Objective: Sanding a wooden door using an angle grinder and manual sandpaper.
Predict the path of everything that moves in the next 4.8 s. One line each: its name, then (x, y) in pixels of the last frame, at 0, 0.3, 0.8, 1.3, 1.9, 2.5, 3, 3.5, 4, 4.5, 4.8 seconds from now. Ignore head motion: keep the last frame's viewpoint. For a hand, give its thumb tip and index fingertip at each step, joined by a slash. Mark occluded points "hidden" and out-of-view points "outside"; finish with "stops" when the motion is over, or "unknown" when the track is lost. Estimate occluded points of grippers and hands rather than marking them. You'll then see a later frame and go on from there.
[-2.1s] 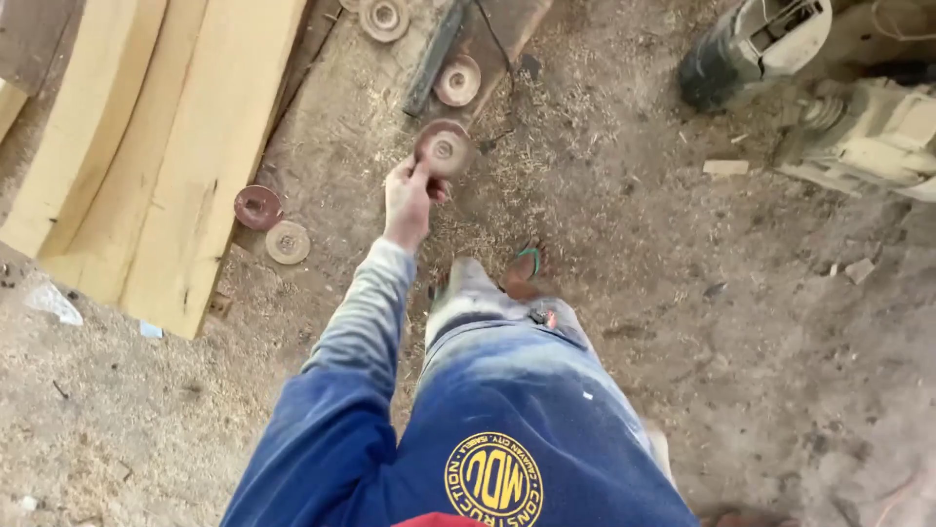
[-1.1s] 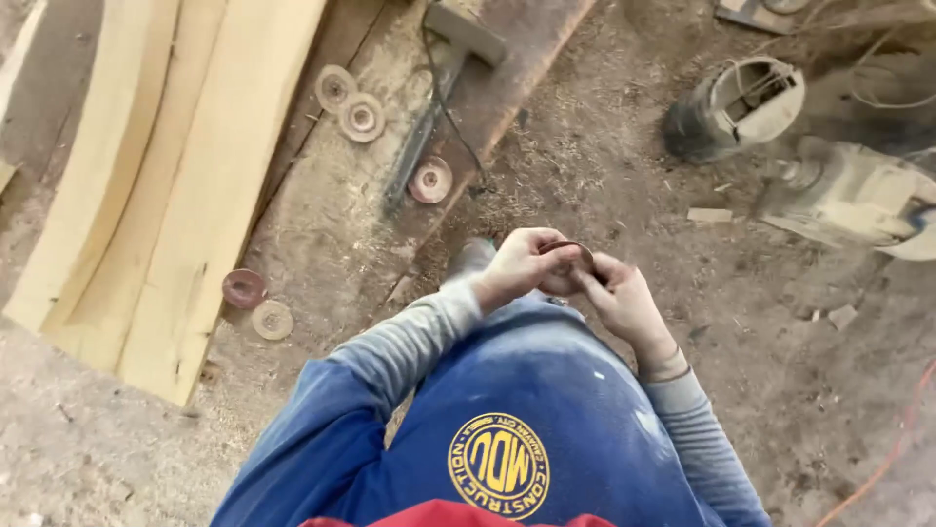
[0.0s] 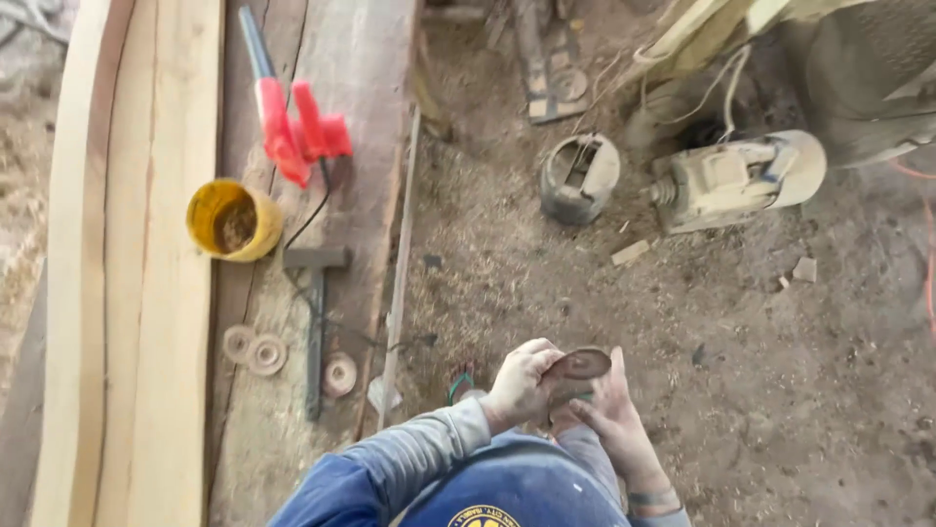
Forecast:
reddish-brown sanding disc: (576, 367) (723, 402) (875, 420) outside outside outside outside outside outside outside outside
left hand: (564, 369)/(566, 363) (732, 407)/(729, 396) (897, 416)/(879, 413) outside outside outside outside outside outside outside outside
right hand: (574, 402)/(601, 339) (729, 404)/(715, 396) (872, 427)/(852, 413) outside outside outside outside outside outside outside unknown

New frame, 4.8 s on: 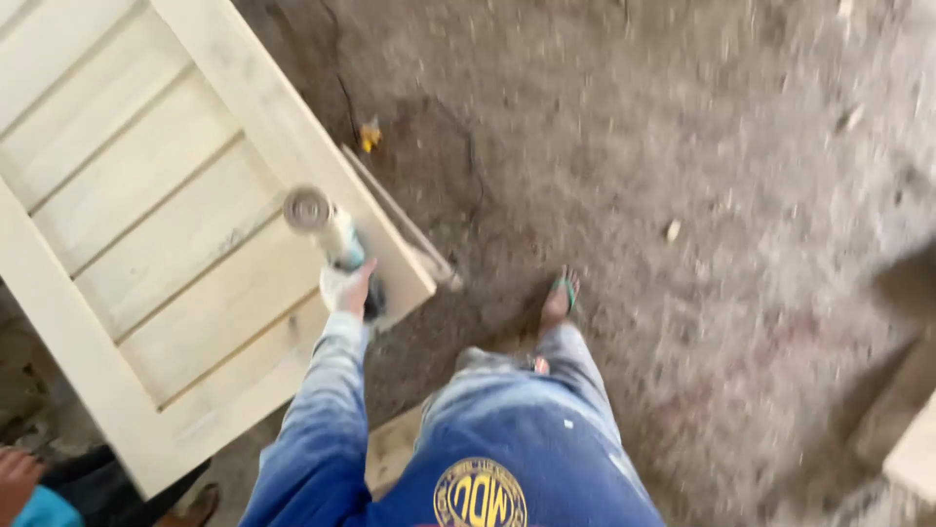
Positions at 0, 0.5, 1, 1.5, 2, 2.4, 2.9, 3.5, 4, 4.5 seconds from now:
reddish-brown sanding disc: (662, 433) (817, 171) (654, 108) outside outside outside outside outside outside outside
teal and white angle grinder: (341, 244) (344, 231) (394, 68) outside outside outside outside outside outside outside
left hand: (368, 260)/(331, 263) (384, 263)/(356, 275) (429, 119)/(405, 131) outside outside outside outside outside outside outside

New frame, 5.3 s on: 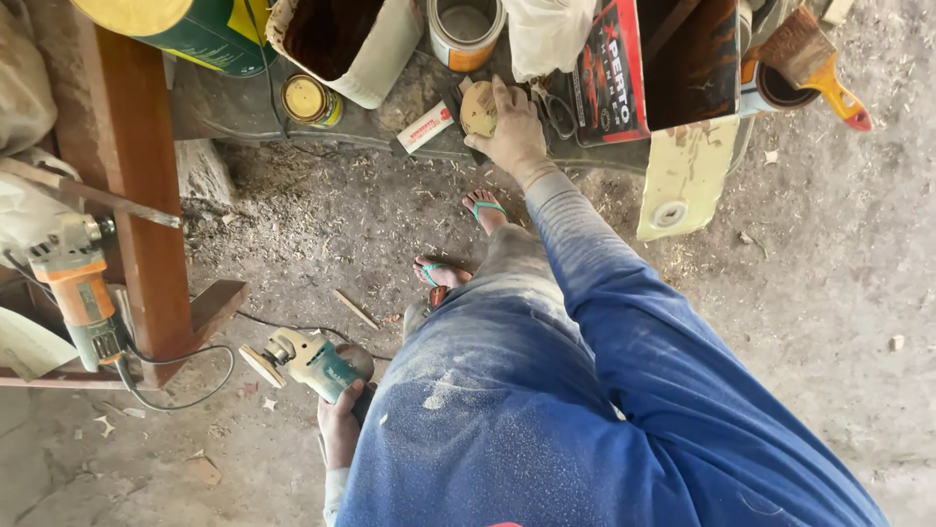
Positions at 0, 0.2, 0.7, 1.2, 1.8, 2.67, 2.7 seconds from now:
reddish-brown sanding disc: (354, 363) (352, 369) (351, 373) (343, 343) (353, 322) (358, 358) (357, 360)
teal and white angle grinder: (320, 367) (321, 373) (315, 381) (309, 345) (316, 309) (328, 362) (326, 365)
left hand: (354, 384)/(347, 371) (353, 391)/(347, 379) (348, 394)/(346, 381) (332, 361)/(340, 354) (338, 339)/(337, 335) (361, 372)/(355, 368) (359, 374)/(354, 371)
right hand: (468, 138)/(502, 71) (469, 141)/(498, 80) (548, 102)/(519, 107) (555, 205)/(555, 199) (641, 182)/(646, 173) (516, 198)/(519, 183) (509, 193)/(512, 178)

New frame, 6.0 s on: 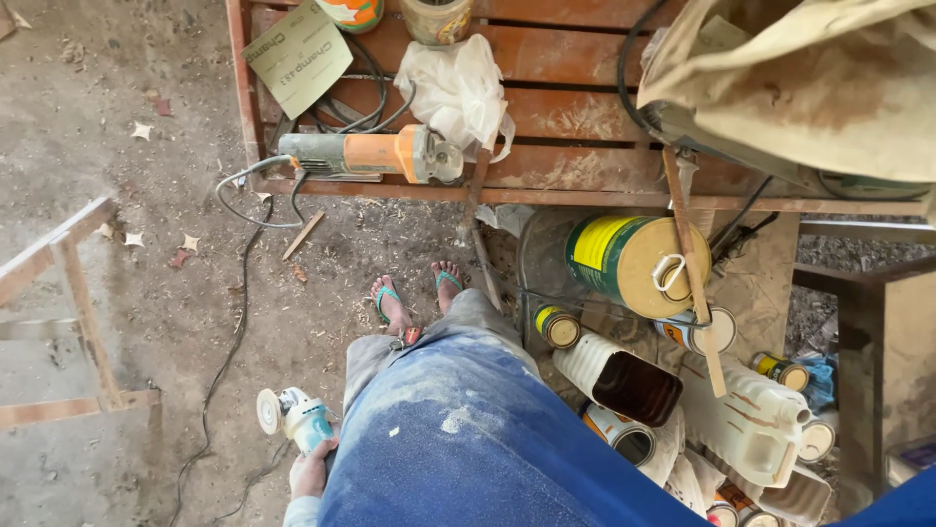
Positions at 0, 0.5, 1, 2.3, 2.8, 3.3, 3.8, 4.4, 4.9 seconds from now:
teal and white angle grinder: (306, 425) (300, 410) (309, 429) hidden hidden (316, 428) (158, 463) outside outside
large red sandpaper sheet with tan backing: hidden (631, 41) (631, 41) outside (575, 53) stops

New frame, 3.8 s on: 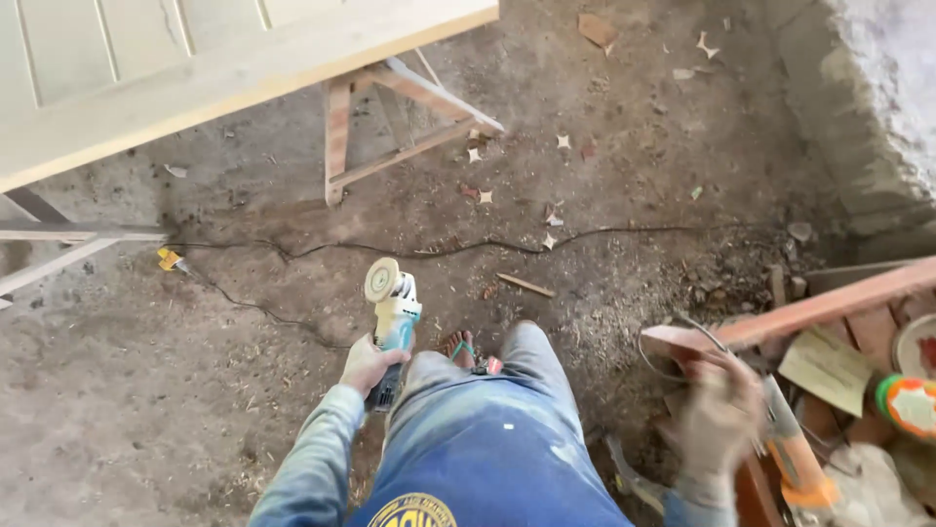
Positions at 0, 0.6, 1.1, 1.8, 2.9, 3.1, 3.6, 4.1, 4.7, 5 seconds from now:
reddish-brown sanding disc: hidden hidden (412, 32) outside outside outside hidden hidden hidden hidden
teal and white angle grinder: (395, 322) (347, 170) (324, 74) outside outside outside outside outside outside outside
left hand: (409, 356)/(397, 342) (363, 201)/(359, 179) (331, 100)/(317, 83) (379, 13)/outside outside outside outside outside outside outside
right hand: (709, 372)/(719, 361) (384, 170)/(383, 173) (427, 51)/(431, 61) (457, 107)/(458, 116) (459, 90)/(464, 103) (452, 96)/(457, 108) (442, 50)/(451, 68) outside outside outside

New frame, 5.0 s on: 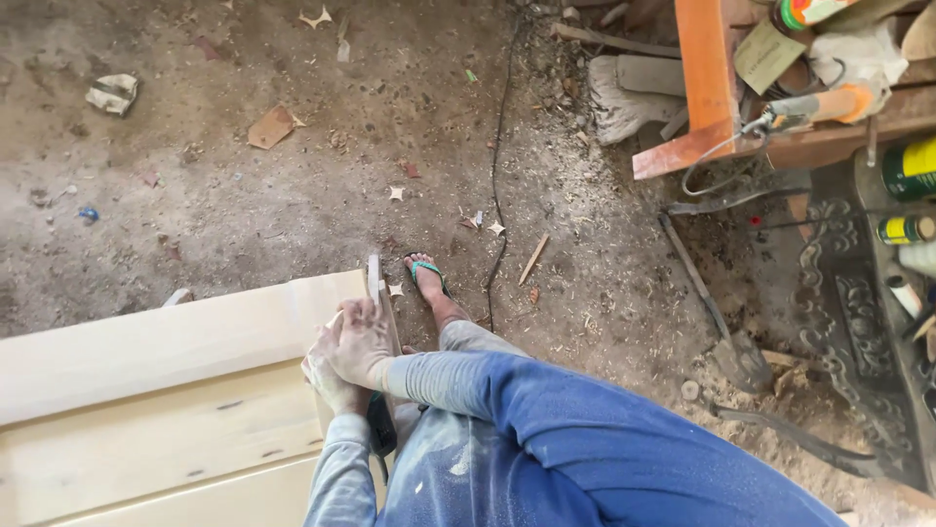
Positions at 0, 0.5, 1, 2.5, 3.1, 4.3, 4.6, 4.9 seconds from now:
teal and white angle grinder: (376, 417) (385, 407) (382, 406) (332, 362) (327, 359) (369, 394) (347, 377) (379, 404)
left hand: (364, 336)/(345, 314) (361, 337)/(334, 319) (354, 339)/(316, 324) (353, 348)/(304, 349) (355, 354)/(302, 358) (349, 347)/(288, 347) stops
right hand: (314, 335)/(338, 305) (313, 338)/(326, 310) (305, 349)/(311, 321) (331, 369)/(310, 360) (303, 357)/(295, 327) (319, 375)/(304, 363) (297, 377)/(296, 337) (313, 391)/(283, 361)

